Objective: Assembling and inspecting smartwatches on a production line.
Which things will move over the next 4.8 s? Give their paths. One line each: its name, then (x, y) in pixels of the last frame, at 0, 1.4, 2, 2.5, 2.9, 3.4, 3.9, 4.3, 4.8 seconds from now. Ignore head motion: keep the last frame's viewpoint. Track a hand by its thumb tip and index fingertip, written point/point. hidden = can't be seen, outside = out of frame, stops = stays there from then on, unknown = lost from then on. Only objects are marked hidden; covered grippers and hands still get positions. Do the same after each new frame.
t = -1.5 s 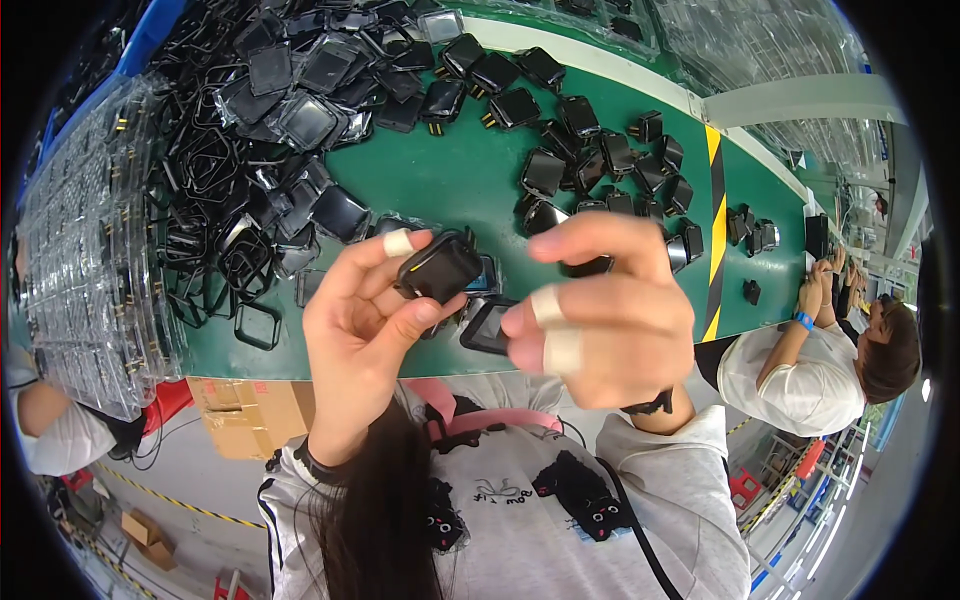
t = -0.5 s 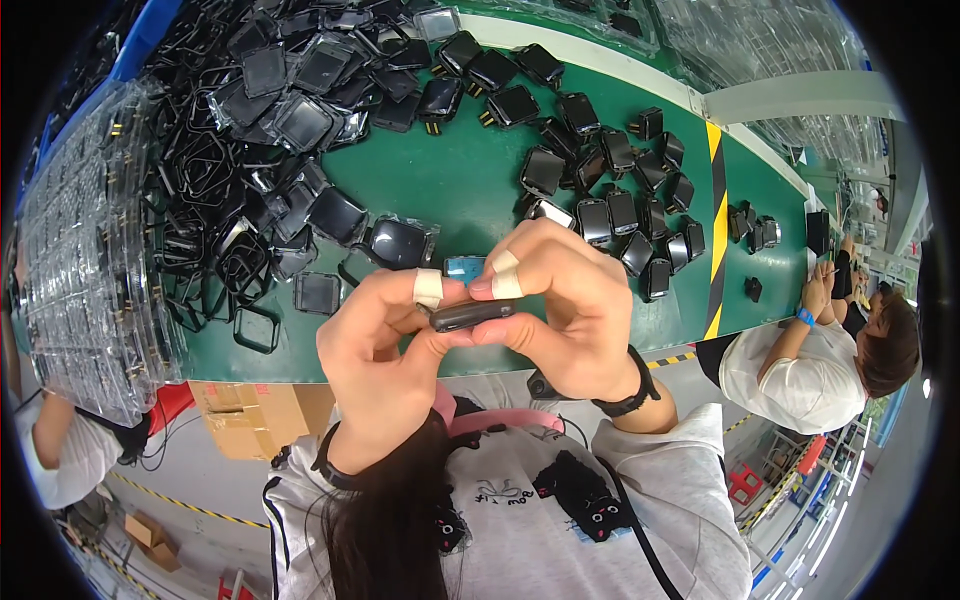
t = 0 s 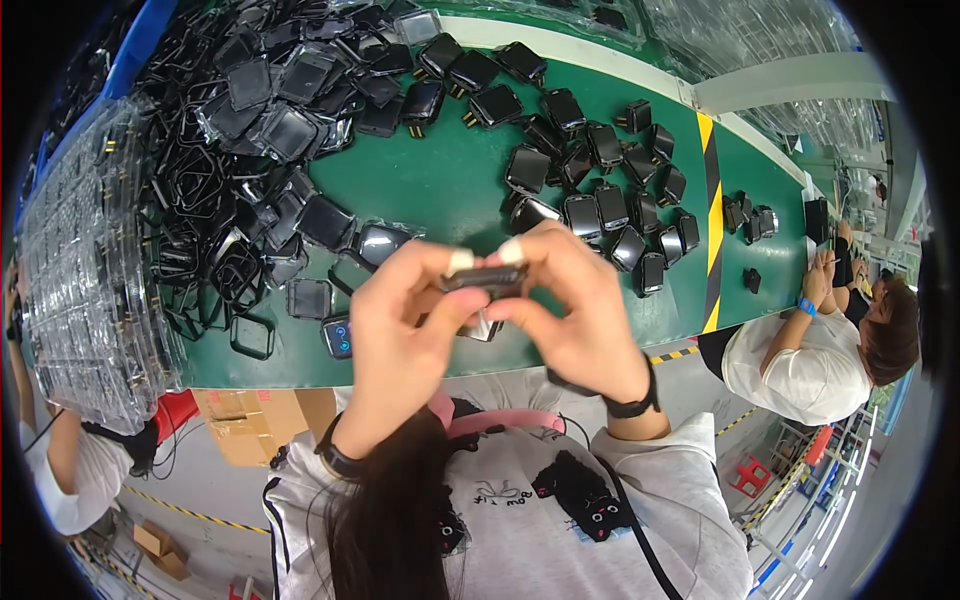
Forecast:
black smartwatch body: hidden (310, 299) (294, 323) (250, 302) (313, 293) (438, 280) (433, 280) (415, 300) (440, 282)
watch screen cover with film: hidden hidden hidden (308, 259) (399, 340) (442, 281) (419, 278) (402, 297) (436, 282)
left hand: (488, 293)/(470, 271) (320, 321)/(320, 261) (308, 348)/(281, 294) (257, 313)/(237, 271) (323, 313)/(294, 250) (441, 328)/(409, 241) (396, 284)/(380, 251) (364, 296)/(358, 265) (427, 286)/(414, 266)
right hand: (495, 315)/(505, 259) (359, 326)/(350, 337) (316, 298)/(292, 277) (360, 266)/(324, 262) (446, 359)/(458, 367) (468, 278)/(466, 245) (449, 304)/(466, 275) (424, 323)/(444, 302) (504, 279)/(515, 233)

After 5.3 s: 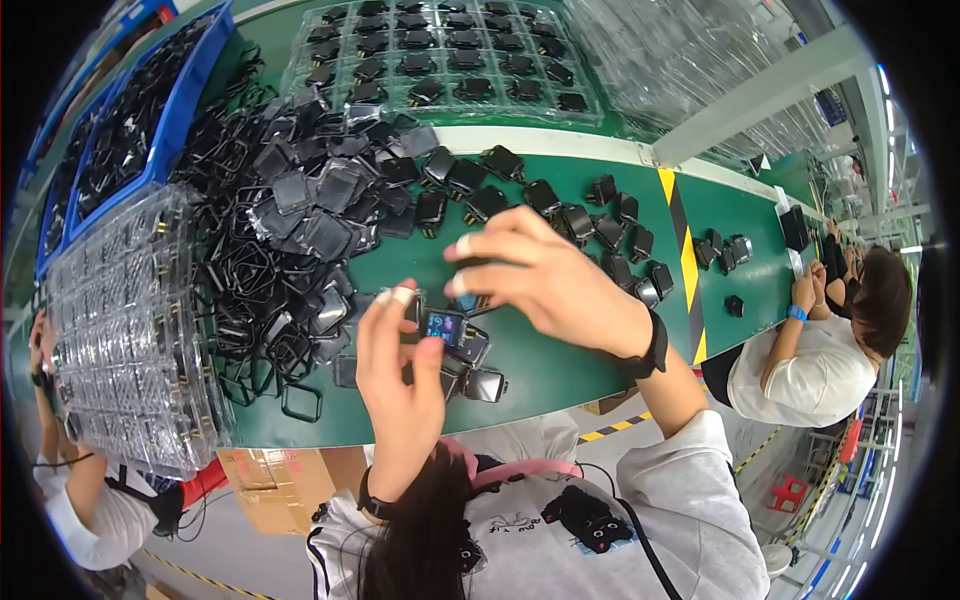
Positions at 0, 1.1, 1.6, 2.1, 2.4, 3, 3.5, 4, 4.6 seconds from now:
black smartwatch body: hidden (361, 332) (385, 319) (398, 342) (359, 341) (328, 339) (354, 331) (399, 325) (437, 331)
watch screen cover with film: hidden hidden hidden hidden hidden hidden (424, 358) (465, 362) (442, 327)
left hand: (434, 328)/(409, 289) (329, 342)/(332, 308) (350, 338)/(358, 304) (398, 363)/(378, 323) (365, 363)/(337, 328) (325, 358)/(305, 319) (348, 353)/(329, 308) (394, 349)/(373, 301) (424, 349)/(418, 298)
right hand: (500, 286)/(465, 270) (406, 329)/(405, 311) (427, 334)/(418, 324) (422, 334)/(405, 306) (387, 327)/(361, 309) (372, 191)/(339, 189) (461, 352)/(455, 347) (486, 353)/(475, 334) (468, 329)/(447, 308)

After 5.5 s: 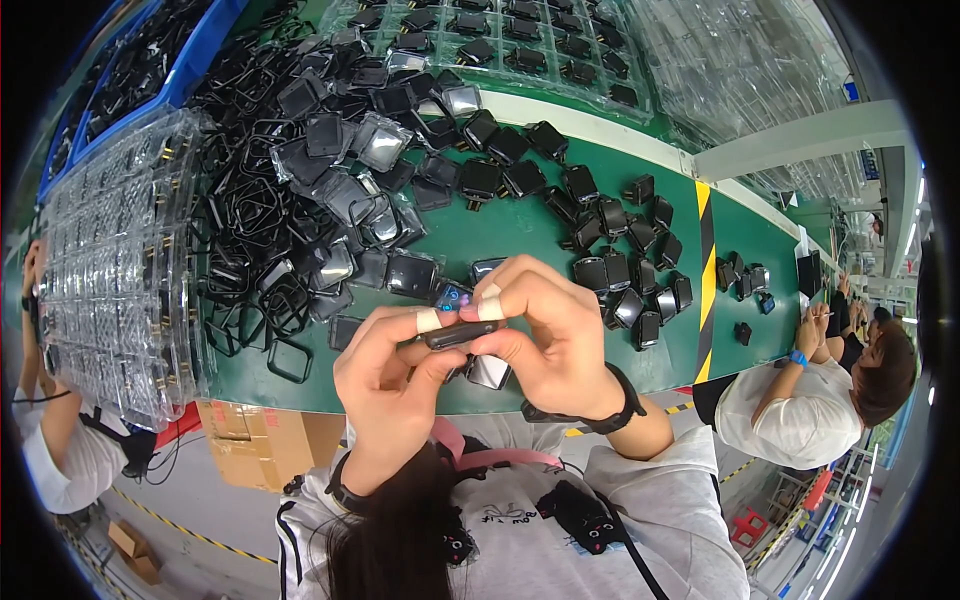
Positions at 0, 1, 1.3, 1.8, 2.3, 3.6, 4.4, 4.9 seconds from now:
black smartwatch body: (461, 333) (482, 368) (525, 355) (585, 311) hidden hidden hidden hidden
black smartwatch body: hidden hidden hidden hidden (367, 308) (372, 308) (487, 326) (486, 332)
watch screen cover with film: (461, 336) (482, 371) (525, 358) (585, 311) hidden hidden hidden hidden
watch screen cover with film: hidden hidden hidden hidden hidden (436, 251) (496, 333) (486, 336)
left hand: (452, 345)/(440, 322) (453, 358)/(438, 342) (514, 360)/(484, 326) (526, 329)/(520, 286) (372, 330)/(355, 272) (364, 329)/(350, 273) (488, 367)/(474, 290) (486, 355)/(473, 303)
right hand: (467, 348)/(476, 320) (481, 381)/(492, 350) (527, 392)/(542, 344) (581, 333)/(588, 291) (416, 230)/(392, 213) (442, 274)/(423, 261) (511, 348)/(522, 307) (499, 355)/(508, 309)

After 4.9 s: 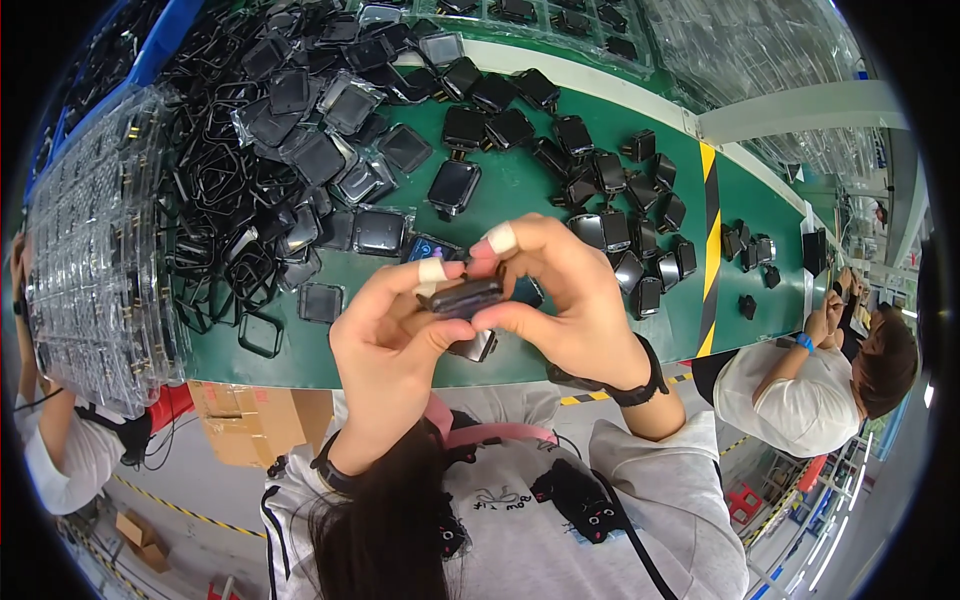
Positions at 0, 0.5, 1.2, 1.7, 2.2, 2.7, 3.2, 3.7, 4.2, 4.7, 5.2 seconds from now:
black smartwatch body: (465, 297) (463, 326) (550, 336) (528, 303) (552, 352) (543, 349) (539, 308) (567, 243) hidden hidden hidden
black smartwatch body: hidden hidden hidden hidden hidden hidden hidden hidden (325, 259) (337, 246) (382, 233)
watch screen cover with film: (465, 301) (463, 329) (550, 336) (528, 303) (549, 352) (541, 346) (539, 308) (567, 243) hidden hidden hidden
watch screen cover with film: hidden hidden hidden hidden hidden hidden hidden hidden hidden (409, 158) (469, 257)
left hand: (467, 323)/(450, 264) (465, 329)/(449, 304) (500, 355)/(513, 294) (525, 340)/(537, 276) (540, 412)/(538, 315) (515, 351)/(521, 333) (528, 329)/(520, 315) (521, 313)/(509, 262) (301, 284)/(307, 227) (338, 269)/(323, 211) (407, 264)/(377, 202)
right hand: (480, 323)/(489, 271) (473, 345)/(488, 310) (562, 346)/(576, 323) (594, 290)/(607, 265) (549, 383)/(583, 336) (541, 390)/(577, 359) (554, 350)/(581, 310) (565, 271)/(556, 219) (399, 134)/(389, 108) (448, 174)/(436, 168) (506, 220)/(499, 214)

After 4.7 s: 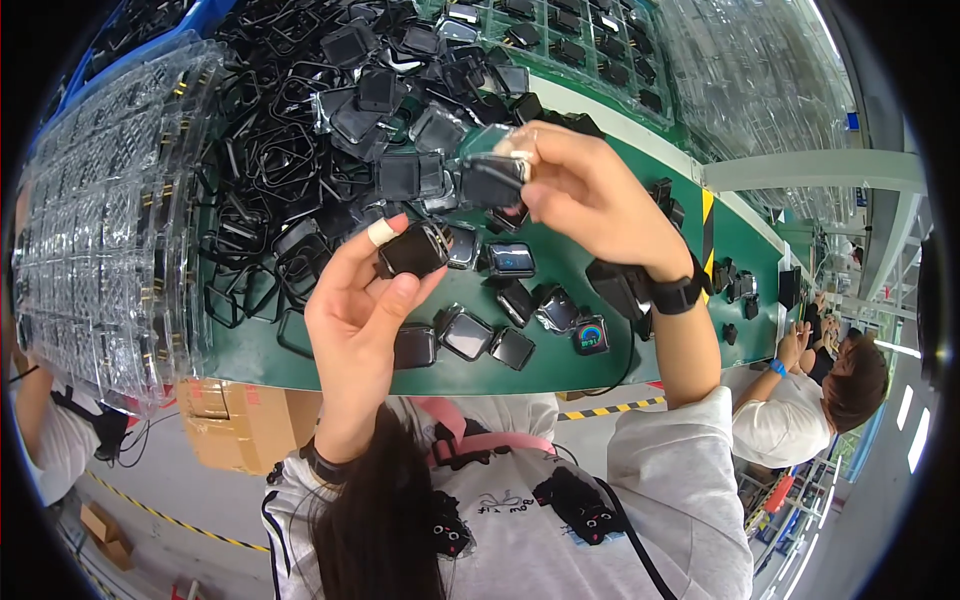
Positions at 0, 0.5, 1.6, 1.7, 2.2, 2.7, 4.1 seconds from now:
black smartwatch body: (413, 252) (455, 245) (507, 262) (508, 263) (535, 258) (522, 275) (541, 304)
watch screen cover with film: (492, 180) (530, 276) (532, 283) (532, 284) (566, 293) (555, 316) hidden
left hand: (415, 275)/(397, 215) (478, 277)/(452, 216) (492, 266)/(500, 230) (493, 268)/(503, 232) (501, 283)/(502, 237) (508, 296)/(510, 249) (527, 320)/(530, 271)
right hand: (526, 202)/(515, 194) (567, 248)/(559, 242) (546, 284)/(538, 242) (550, 285)/(541, 242) (605, 290)/(597, 282) (602, 306)/(586, 304) (553, 301)/(571, 273)

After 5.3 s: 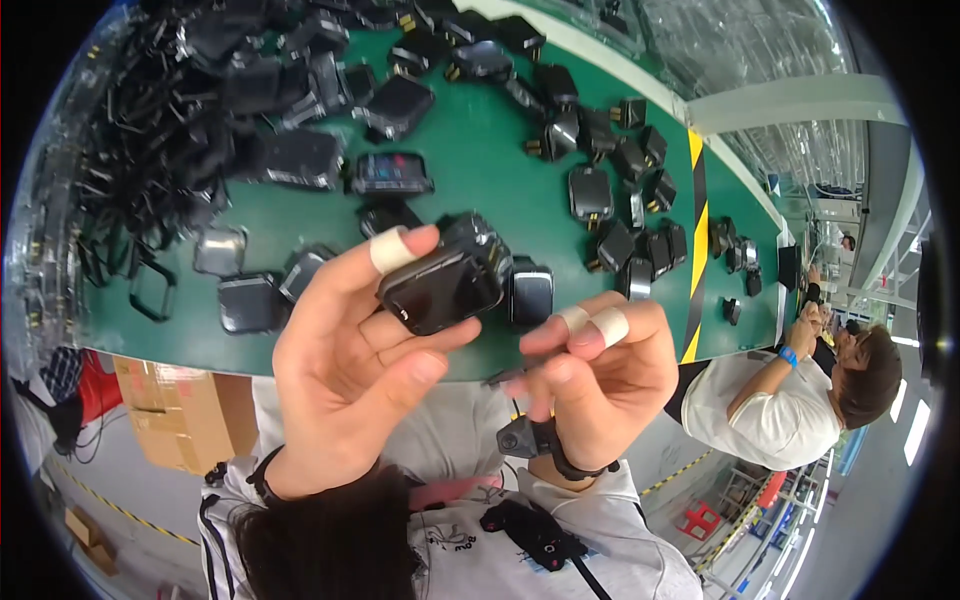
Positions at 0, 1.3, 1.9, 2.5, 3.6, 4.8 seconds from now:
black smartwatch body: (446, 279) (499, 362) (496, 395) (497, 410) (591, 189) hidden
black smartwatch body: hidden (402, 301) (402, 301) (402, 301) (450, 290) (179, 307)
watch screen cover with film: (514, 372) (505, 367) (500, 402) (497, 415) (591, 189) hidden
left hand: (431, 340)/(394, 220) (494, 410)/(494, 316) (476, 402)/(476, 369) (479, 421)/(473, 372) (437, 315)/(414, 260) (180, 341)/(211, 237)
right hand: (537, 380)/(589, 321) (504, 382)/(541, 332) (485, 409)/(527, 368) (473, 420)/(511, 376) (586, 208)/(597, 163) (230, 310)/(192, 262)

